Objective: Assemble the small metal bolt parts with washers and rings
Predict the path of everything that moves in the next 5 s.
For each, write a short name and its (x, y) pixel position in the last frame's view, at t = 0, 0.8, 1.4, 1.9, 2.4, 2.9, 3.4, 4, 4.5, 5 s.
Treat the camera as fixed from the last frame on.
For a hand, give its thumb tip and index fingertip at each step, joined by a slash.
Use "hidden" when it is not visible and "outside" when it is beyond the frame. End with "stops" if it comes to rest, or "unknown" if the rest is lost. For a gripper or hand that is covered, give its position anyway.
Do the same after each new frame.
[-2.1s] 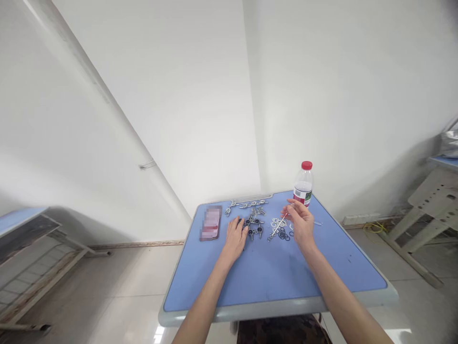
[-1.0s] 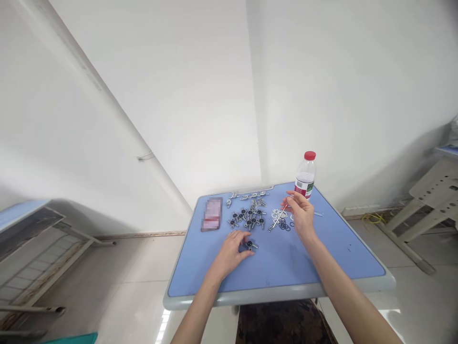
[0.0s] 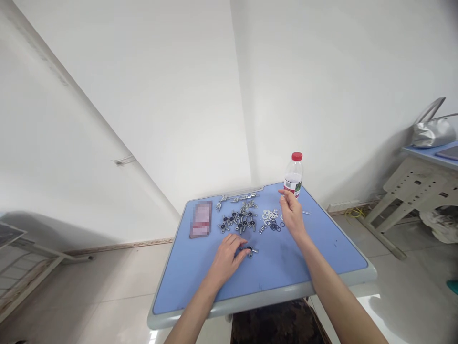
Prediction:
small clear-handled screwdriver: hidden hidden hidden (286, 238) (287, 238) (288, 239) (290, 240) (299, 236) (310, 234) (320, 232)
left hand: (250, 250)/(249, 245) (241, 241)/(243, 245) (240, 242)/(243, 245) (250, 255)/(248, 250) (247, 251)/(249, 248) (247, 251)/(249, 245) (247, 250)/(251, 245) (244, 250)/(250, 244) (236, 249)/(246, 241) (236, 245)/(245, 239)
right hand: (282, 197)/(278, 192) (268, 206)/(265, 207) (250, 206)/(249, 208) (255, 243)/(255, 247) (256, 243)/(256, 248) (252, 244)/(257, 248) (255, 247)/(257, 252) (263, 234)/(262, 238) (288, 213)/(286, 215) (284, 216)/(283, 215)

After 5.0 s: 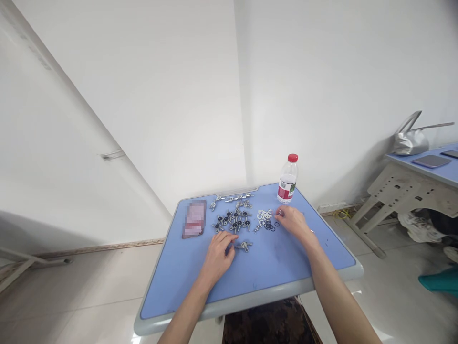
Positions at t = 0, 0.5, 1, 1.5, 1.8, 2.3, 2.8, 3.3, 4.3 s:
small clear-handled screwdriver: (312, 231) hidden hidden hidden hidden hidden hidden (261, 236) (254, 230)
small metal washer: hidden (277, 222) (275, 224) (248, 246) (247, 246) (246, 244) hidden hidden hidden
left hand: (230, 245)/(240, 239) (230, 245)/(239, 239) (230, 247)/(239, 240) (232, 246)/(241, 240) (233, 246)/(242, 240) (236, 248)/(246, 244) (237, 249)/(245, 242) (244, 247)/(247, 244) (245, 246)/(247, 245)
right hand: (278, 216)/(277, 215) (280, 224)/(278, 224) (276, 224)/(277, 227) (251, 249)/(250, 254) (251, 247)/(249, 252) (251, 244)/(248, 248) (248, 228)/(248, 231) (258, 211)/(257, 224) (257, 213)/(254, 225)

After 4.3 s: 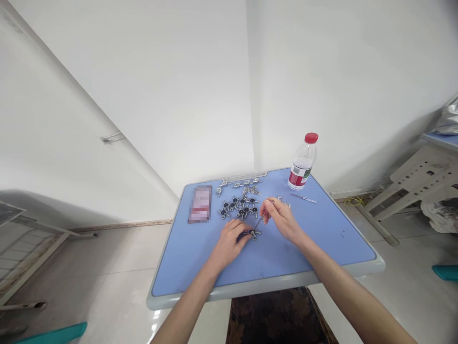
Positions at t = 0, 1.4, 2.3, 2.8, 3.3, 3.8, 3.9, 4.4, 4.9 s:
small clear-handled screwdriver: (261, 219) (262, 219) (290, 202) hidden hidden hidden hidden hidden hidden
thin metal ring: hidden hidden hidden hidden hidden (286, 203) (286, 203) (287, 203) (259, 235)
left hand: (251, 234)/(253, 233) (250, 235)/(253, 233) (243, 235)/(250, 231) stops
right hand: (265, 201)/(262, 214) (266, 204)/(263, 216) (289, 187)/(287, 194) (287, 199)/(284, 198) (288, 204)/(289, 200) (290, 203)/(291, 197) (289, 204)/(290, 201) (289, 203)/(290, 206) (262, 237)/(261, 242)

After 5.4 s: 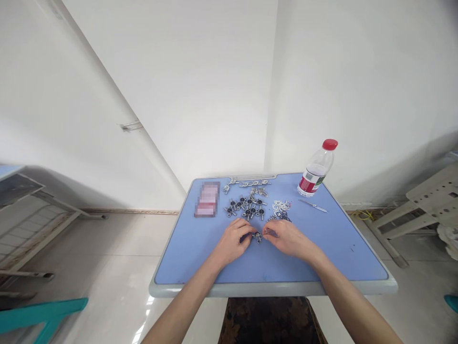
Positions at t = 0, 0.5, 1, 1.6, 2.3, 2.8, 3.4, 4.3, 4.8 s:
small clear-handled screwdriver: hidden hidden (308, 239) (305, 243) (298, 231) (293, 222) (271, 229) stops
metal bolt part with black round hub: (257, 235) (256, 234) (258, 236) (257, 239) (260, 246) stops
small forked metal bracket: (259, 237) (258, 235) (260, 237) (260, 240) (262, 247) stops
left hand: (248, 235)/(259, 234) (256, 239)/(259, 233) (258, 239)/(260, 235) (256, 241)/(259, 239) (260, 247)/(262, 246) (259, 248)/(262, 246) stops
right hand: (266, 234)/(264, 239) (264, 227)/(262, 230) (269, 234)/(270, 240) (269, 241)/(271, 247) (281, 213)/(278, 218) (297, 201)/(291, 216) (274, 219)/(272, 231) (271, 222)/(270, 234) (277, 218)/(274, 230)

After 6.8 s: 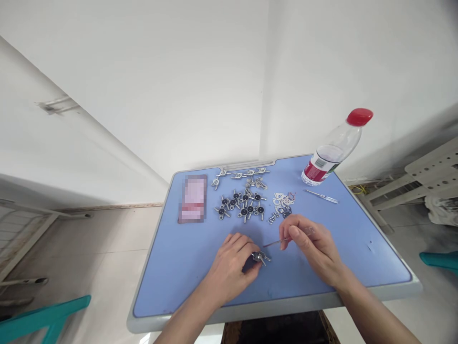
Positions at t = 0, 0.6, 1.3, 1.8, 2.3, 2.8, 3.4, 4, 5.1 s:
small clear-handled screwdriver: (281, 240) (305, 217) (313, 213) (312, 213) (313, 212) (311, 214) (311, 214) (306, 214) (303, 204)
tiny metal screw: hidden hidden hidden hidden hidden hidden (274, 214) (274, 212) (257, 200)
left hand: (256, 259)/(263, 256) (250, 232)/(256, 235) (273, 224)/(275, 224) (277, 224)/(276, 222) (275, 220)/(276, 224) (283, 220)/(282, 229) (276, 214)/(271, 212) (274, 213)/(269, 210) (255, 209)/(254, 204)
right hand: (290, 228)/(285, 242) (328, 202)/(316, 216) (334, 197)/(321, 209) (336, 196)/(322, 210) (335, 196)/(322, 209) (333, 197)/(321, 210) (337, 201)/(321, 212) (327, 204)/(313, 214) (320, 203)/(321, 195)

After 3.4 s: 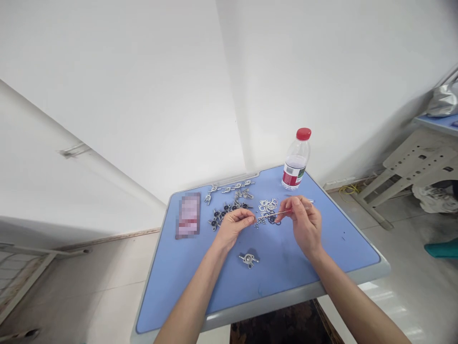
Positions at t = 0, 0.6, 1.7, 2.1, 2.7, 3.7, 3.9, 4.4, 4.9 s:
small clear-handled screwdriver: (279, 213) (275, 213) (273, 206) (271, 217) (262, 232) (258, 236) (258, 236) (257, 237) (260, 232)
tiny metal screw: (255, 219) (255, 217) (241, 208) (251, 235) (249, 251) (245, 255) (245, 255) (245, 254) (248, 252)
left hand: (256, 218)/(254, 217) (255, 217)/(253, 216) (239, 216)/(239, 213) (245, 267)/(249, 251) (251, 264)/(254, 259) (249, 264)/(253, 259) (249, 265)/(253, 259) (249, 265)/(251, 260) (249, 264)/(249, 263)
right hand: (295, 199)/(287, 210) (289, 203)/(281, 213) (283, 203)/(286, 197) (273, 211)/(276, 198) (261, 229)/(257, 215) (259, 231)/(255, 223) (259, 231)/(255, 222) (260, 232)/(255, 223) (260, 225)/(258, 219)

